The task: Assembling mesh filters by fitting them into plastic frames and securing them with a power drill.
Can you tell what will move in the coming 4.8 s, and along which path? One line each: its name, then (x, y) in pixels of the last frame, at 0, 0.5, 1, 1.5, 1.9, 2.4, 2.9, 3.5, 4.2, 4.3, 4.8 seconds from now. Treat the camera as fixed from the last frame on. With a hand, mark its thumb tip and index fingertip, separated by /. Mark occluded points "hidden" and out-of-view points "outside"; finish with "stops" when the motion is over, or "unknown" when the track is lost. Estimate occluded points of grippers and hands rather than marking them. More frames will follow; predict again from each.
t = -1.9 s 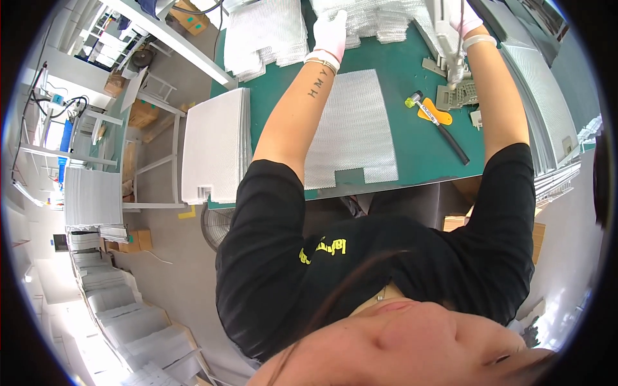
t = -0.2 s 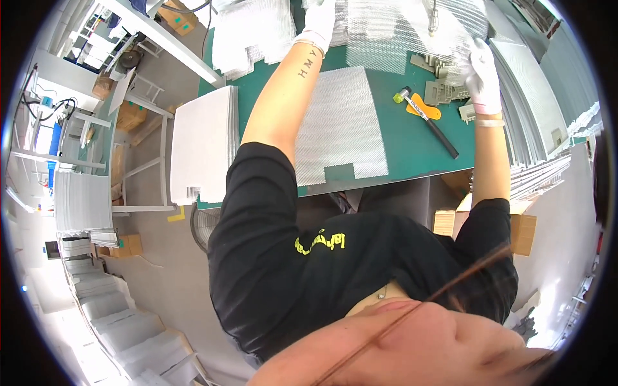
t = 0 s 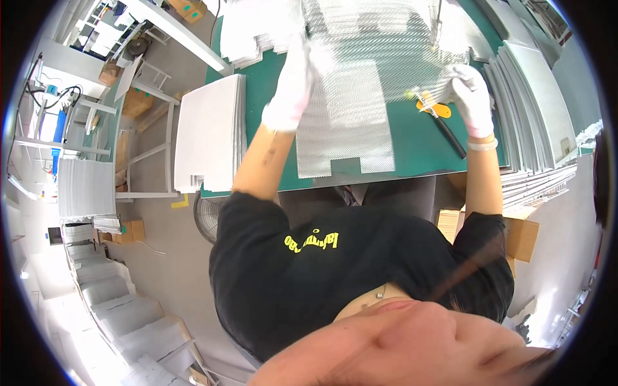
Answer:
notched metal mesh sheet: (379, 48) (325, 110) (343, 117) stops
notched metal mesh sheet: (256, 21) (256, 21) (256, 21) (256, 21) (256, 21) (256, 21) (256, 21) (241, 46) (250, 39) (243, 42) (317, 120)
left hand: (313, 41)/(329, 37) (303, 156)/(274, 131) (318, 147)/(293, 121) (318, 149)/(294, 124) (316, 149)/(311, 123) (272, 111)/(256, 94) (232, 63)/(220, 64) (227, 40)/(220, 42) (218, 44)/(221, 43) (213, 46)/(213, 41) (308, 194)/(278, 167)
right hand: (455, 86)/(451, 72) (379, 151)/(379, 121) (388, 144)/(392, 119) (386, 146)/(389, 123) (367, 114)/(366, 97) outside (306, 26)/(305, 28) (298, 31)/(302, 34) (291, 4)/outside (290, 9)/outside (387, 180)/(388, 158)

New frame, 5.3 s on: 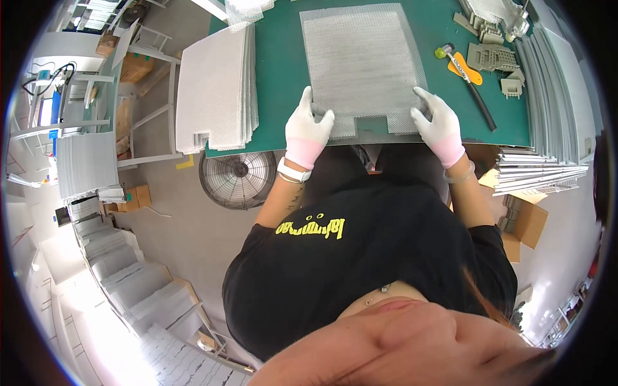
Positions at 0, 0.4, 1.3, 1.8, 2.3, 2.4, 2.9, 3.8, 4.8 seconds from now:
fine shiny mesh sheet: (249, 8) (249, 8) (249, 8) (249, 8) (249, 8) (249, 8) (249, 8) outside outside
left hand: (330, 113)/(307, 89) (330, 113)/(307, 92) (327, 111)/(320, 84) (338, 116)/(326, 85) (341, 128)/(330, 97) (340, 128)/(329, 98) (337, 134)/(328, 104) outside (280, 35)/(278, 33)
right hand: (417, 111)/(417, 90) (408, 111)/(410, 91) (463, 10)/(476, 8) outside outside outside (461, 11)/(478, 8) (470, 12)/(484, 8) (467, 1)/(480, 0)

